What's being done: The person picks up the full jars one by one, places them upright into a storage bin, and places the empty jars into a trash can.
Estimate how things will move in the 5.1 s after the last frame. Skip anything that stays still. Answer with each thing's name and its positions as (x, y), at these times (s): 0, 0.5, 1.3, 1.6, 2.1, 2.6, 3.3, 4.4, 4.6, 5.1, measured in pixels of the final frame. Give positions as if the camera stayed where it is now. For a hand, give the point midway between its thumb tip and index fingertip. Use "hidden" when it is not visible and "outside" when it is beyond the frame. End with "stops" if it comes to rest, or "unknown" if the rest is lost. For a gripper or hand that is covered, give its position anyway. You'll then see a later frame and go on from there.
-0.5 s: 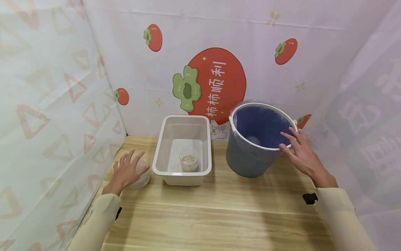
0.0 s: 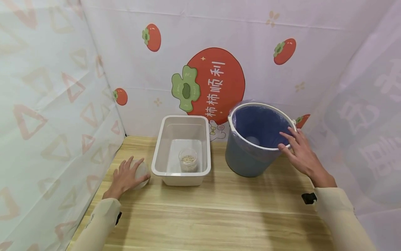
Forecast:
empty clear round plastic jar: (136, 174) (136, 173) (130, 154) (133, 145) (151, 134) (174, 125) (203, 118) (245, 113) (253, 114) (263, 119)
left hand: (144, 168) (143, 167) (138, 149) (140, 142) (160, 130) (184, 124) (212, 116) (257, 114) (264, 115) (275, 120)

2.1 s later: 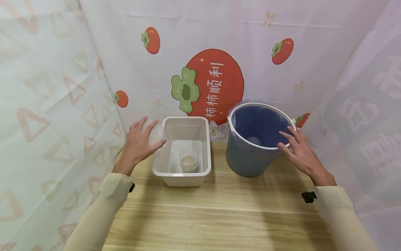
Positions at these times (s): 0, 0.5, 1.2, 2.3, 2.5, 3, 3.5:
empty clear round plastic jar: (150, 135) (173, 126) (200, 119) (242, 114) (250, 114) (260, 118) (263, 122)
left hand: (160, 131) (183, 124) (211, 117) (255, 114) (262, 115) (274, 120) (277, 123)

